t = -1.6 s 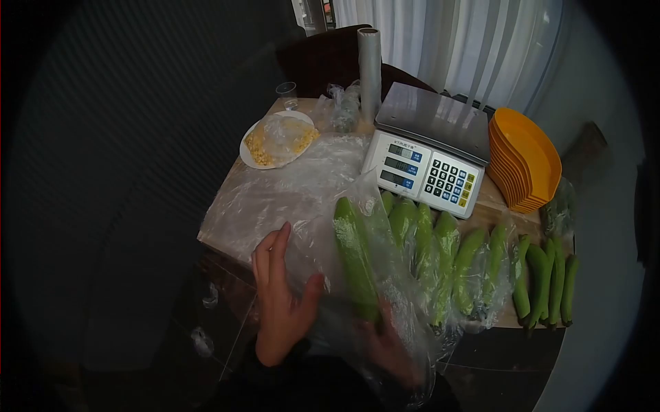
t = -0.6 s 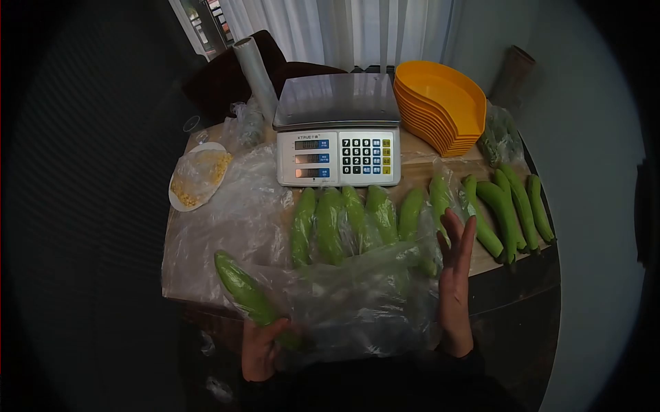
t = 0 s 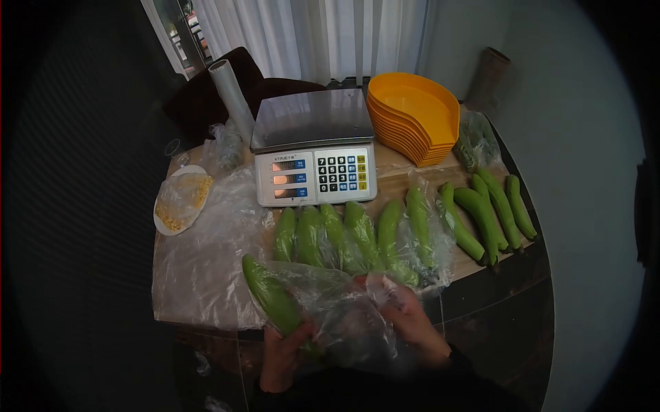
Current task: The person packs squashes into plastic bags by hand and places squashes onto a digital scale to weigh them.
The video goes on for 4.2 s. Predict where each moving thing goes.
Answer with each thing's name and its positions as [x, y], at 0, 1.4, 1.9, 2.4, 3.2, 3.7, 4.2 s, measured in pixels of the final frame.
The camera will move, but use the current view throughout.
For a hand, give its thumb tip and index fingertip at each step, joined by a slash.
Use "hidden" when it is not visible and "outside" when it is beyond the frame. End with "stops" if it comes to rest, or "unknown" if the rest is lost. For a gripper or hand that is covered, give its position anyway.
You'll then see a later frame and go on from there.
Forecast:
green squash: [278, 305] [427, 207] stops
clear plastic bag: [330, 311] [461, 232] stops
green squash: [458, 225] [455, 209] [515, 183] [310, 98] [307, 113] stops
left hand: [309, 331]/[301, 306] [252, 287]/[241, 268] [260, 287]/[248, 268] stops
right hand: [368, 311]/[358, 285] [477, 242]/[479, 225] [521, 196]/[504, 202] [313, 108]/[318, 96] [398, 242]/[395, 210] [416, 244]/[415, 222] [417, 241]/[414, 221]

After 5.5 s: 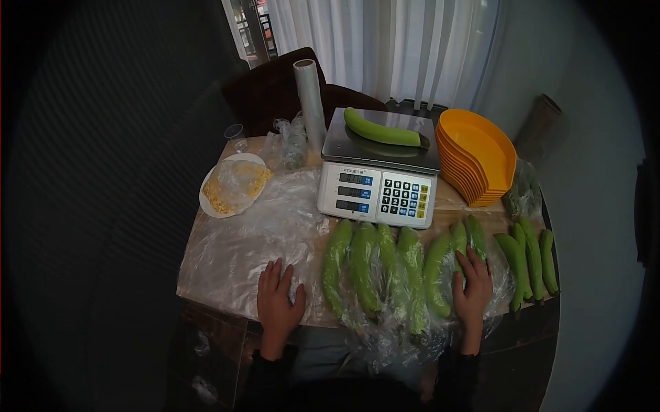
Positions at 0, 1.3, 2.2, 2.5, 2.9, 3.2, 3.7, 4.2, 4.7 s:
green squash: [381, 133] [381, 133] [376, 130] [376, 132] [328, 294] [295, 294] [317, 329] [282, 327] [316, 343]
clear plastic bag: hidden [254, 243] [250, 257] [239, 264] [254, 266] [285, 299] [354, 336] [338, 338] [377, 339]
left hand: [300, 288]/[290, 268] [306, 287]/[292, 270] [255, 287]/[246, 272] [243, 294]/[236, 279] [292, 299]/[293, 280] [373, 363]/[389, 348] [257, 349]/[273, 322] [299, 358]/[313, 331] [327, 344]/[330, 324]
right hand: [459, 274]/[460, 255] [459, 273]/[459, 254] [396, 154]/[394, 130] [382, 156]/[386, 142] [353, 315]/[348, 291] [322, 318]/[312, 291] [354, 362]/[348, 328] [417, 352]/[430, 298] [435, 315]/[422, 298]

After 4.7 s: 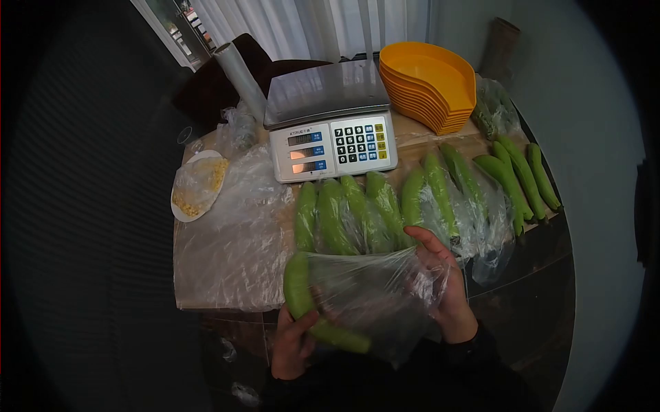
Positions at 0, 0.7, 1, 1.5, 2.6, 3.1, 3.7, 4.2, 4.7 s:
green squash: [308, 317] [471, 172] [475, 179] [479, 186] stops
clear plastic bag: [366, 299] [481, 188] [488, 189] [490, 204] stops
long curved green squash: [506, 185] [506, 185] [506, 185] [508, 174] [314, 73] [326, 72] stops
left hand: [313, 316]/[314, 294] [313, 297]/[313, 272] [250, 294]/[256, 271] [272, 258]/[259, 239] stops
right hand: [420, 259]/[400, 243] [466, 209]/[478, 188] [479, 198]/[491, 196] [506, 194]/[519, 182] [308, 73]/[315, 68] [346, 87]/[342, 72] [376, 125]/[365, 96] [414, 217]/[415, 184] [416, 217]/[418, 185]

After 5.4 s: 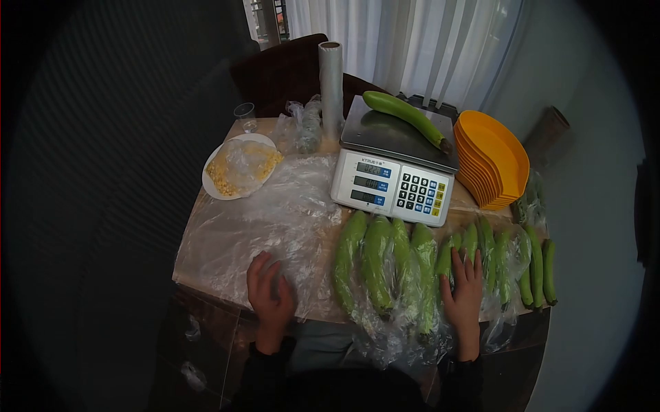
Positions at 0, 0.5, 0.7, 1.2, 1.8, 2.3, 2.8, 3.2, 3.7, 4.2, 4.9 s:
long curved green squash: [410, 113] [410, 113] [410, 113] [410, 113] [410, 113] [410, 113] [410, 113] [410, 113] [410, 113] [406, 112] [319, 277]
clear plastic bag: [263, 235] [263, 235] [263, 235] [263, 235] [263, 235] [263, 240] [258, 247] [257, 248] [259, 243] [248, 254] [250, 265]
left hand: [286, 277]/[280, 260] [311, 297]/[304, 273] [306, 299]/[295, 272] [306, 301]/[292, 271] [313, 301]/[298, 274] [311, 310]/[303, 284] [259, 279]/[246, 258] [262, 281]/[258, 275] [251, 273]/[253, 273] [239, 287]/[240, 285] [279, 293]/[279, 280]

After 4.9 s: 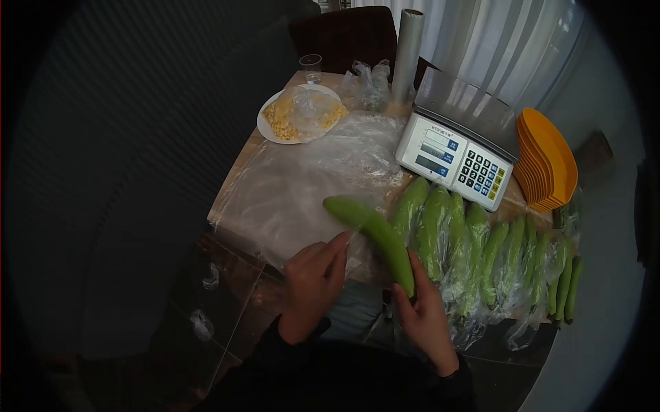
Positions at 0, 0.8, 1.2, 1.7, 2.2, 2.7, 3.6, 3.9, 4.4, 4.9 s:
long curved green squash: [382, 233] [374, 215] [383, 219] [403, 214] [367, 250] [315, 249] [305, 277] [341, 272] [373, 308] [368, 279]
clear plastic bag: [304, 211] [363, 234] [353, 228] [387, 240] [390, 263] [382, 281] [396, 292] [371, 280] [385, 310] [394, 295]
left hand: [336, 244]/[340, 229] [409, 360]/[419, 334] [331, 247]/[333, 234] [301, 272]/[331, 240] [353, 294]/[369, 266] [338, 303]/[347, 255] [303, 295]/[323, 267] [351, 315]/[359, 286] [368, 315]/[372, 286] [394, 315]/[395, 291]
right hand: [394, 287]/[410, 249] [382, 282]/[392, 262] [387, 290]/[405, 258] [404, 288]/[411, 260] [396, 320]/[384, 292] [462, 305]/[449, 265] [468, 290]/[452, 294] [407, 319]/[399, 306] [389, 362]/[390, 324] [420, 335]/[453, 298]

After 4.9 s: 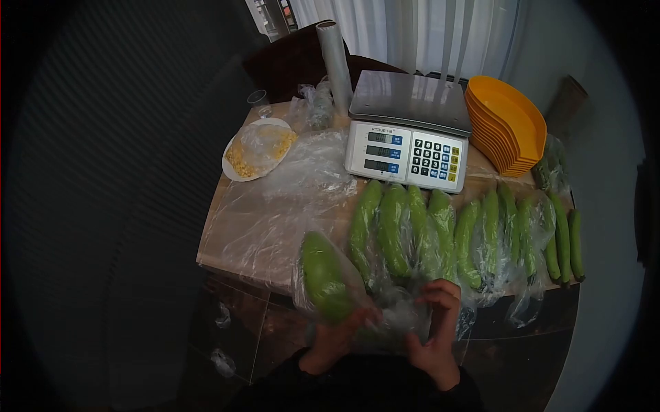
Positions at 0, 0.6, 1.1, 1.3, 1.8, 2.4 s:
long curved green squash: [332, 288] [491, 231] [540, 233] stops
clear plastic bag: [356, 299] [492, 238] [544, 245] stops
slender green squash: [551, 246] [551, 246] [551, 246] [551, 246] [551, 223] [566, 208]
left hand: [364, 318]/[361, 294] [317, 273]/[312, 246] [303, 244]/[295, 223] [299, 244]/[293, 227] [301, 245]/[297, 231] [307, 248]/[299, 232]
right hand: [390, 334]/[416, 291] [486, 275]/[496, 261] [544, 250]/[548, 257] [562, 233]/[558, 234] [553, 232]/[555, 225] [566, 214]/[556, 219]

